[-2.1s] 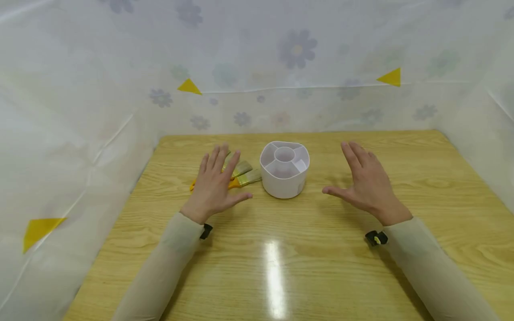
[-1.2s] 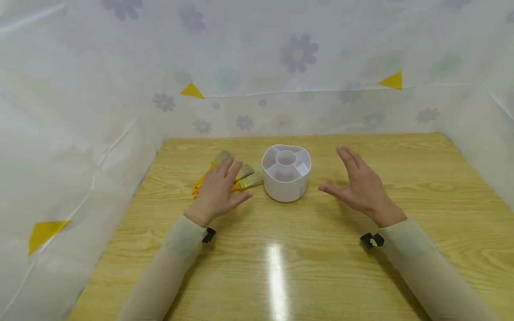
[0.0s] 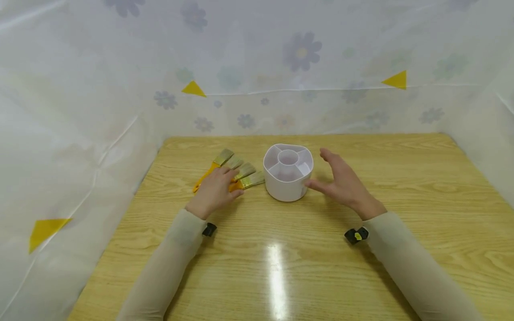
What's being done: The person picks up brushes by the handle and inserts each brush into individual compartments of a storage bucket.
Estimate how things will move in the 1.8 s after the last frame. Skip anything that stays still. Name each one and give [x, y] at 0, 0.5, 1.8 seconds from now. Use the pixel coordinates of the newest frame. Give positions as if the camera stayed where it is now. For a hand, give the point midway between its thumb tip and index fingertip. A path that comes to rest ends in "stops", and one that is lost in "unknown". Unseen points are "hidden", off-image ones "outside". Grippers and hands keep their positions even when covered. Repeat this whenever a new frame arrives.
right hand: [316, 165] [311, 166] [305, 167]

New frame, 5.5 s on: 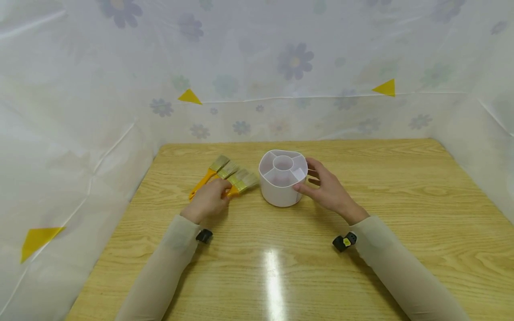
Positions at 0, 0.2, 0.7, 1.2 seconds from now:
paintbrush with orange handle: [234, 190] [233, 188] [231, 183] [231, 178]
left hand: [231, 196] [231, 194] [231, 186] [231, 179]

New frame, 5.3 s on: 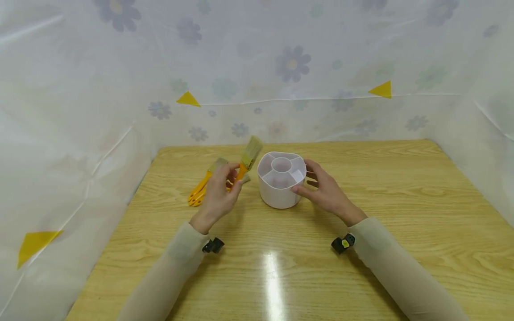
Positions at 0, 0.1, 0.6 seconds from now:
paintbrush with orange handle: [242, 170] [244, 169] [252, 167]

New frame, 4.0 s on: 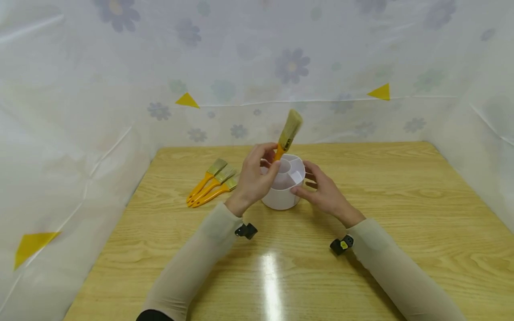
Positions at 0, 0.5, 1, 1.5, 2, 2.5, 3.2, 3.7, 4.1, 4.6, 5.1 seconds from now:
paintbrush with orange handle: [279, 152] [279, 158] [278, 161] [277, 163] [276, 164] [276, 165] [277, 168] [277, 172] [278, 174] stops
left hand: [282, 153] [282, 159] [280, 163] [280, 162] [279, 161] [280, 161] [280, 164] [283, 167] [284, 170] [284, 173] [284, 175]

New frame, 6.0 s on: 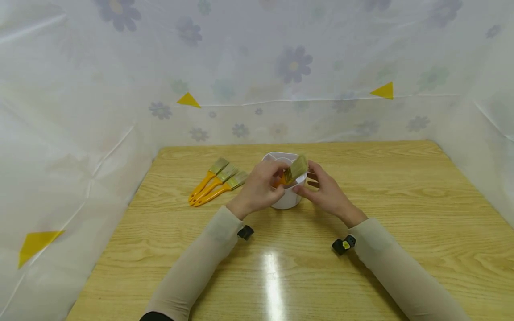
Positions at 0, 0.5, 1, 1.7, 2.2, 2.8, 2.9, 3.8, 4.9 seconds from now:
left hand: [289, 176] [289, 178] [291, 180] [294, 181] [293, 180] [293, 180] [293, 180] [275, 178] [258, 179]

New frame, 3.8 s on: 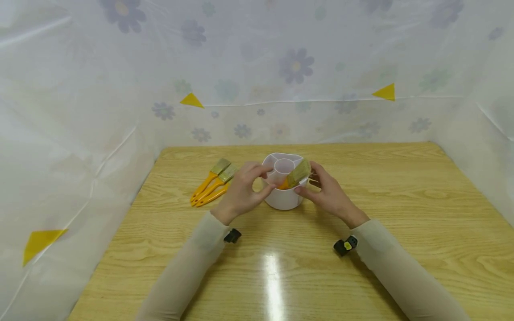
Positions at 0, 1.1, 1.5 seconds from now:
left hand: [277, 179] [259, 179] unknown

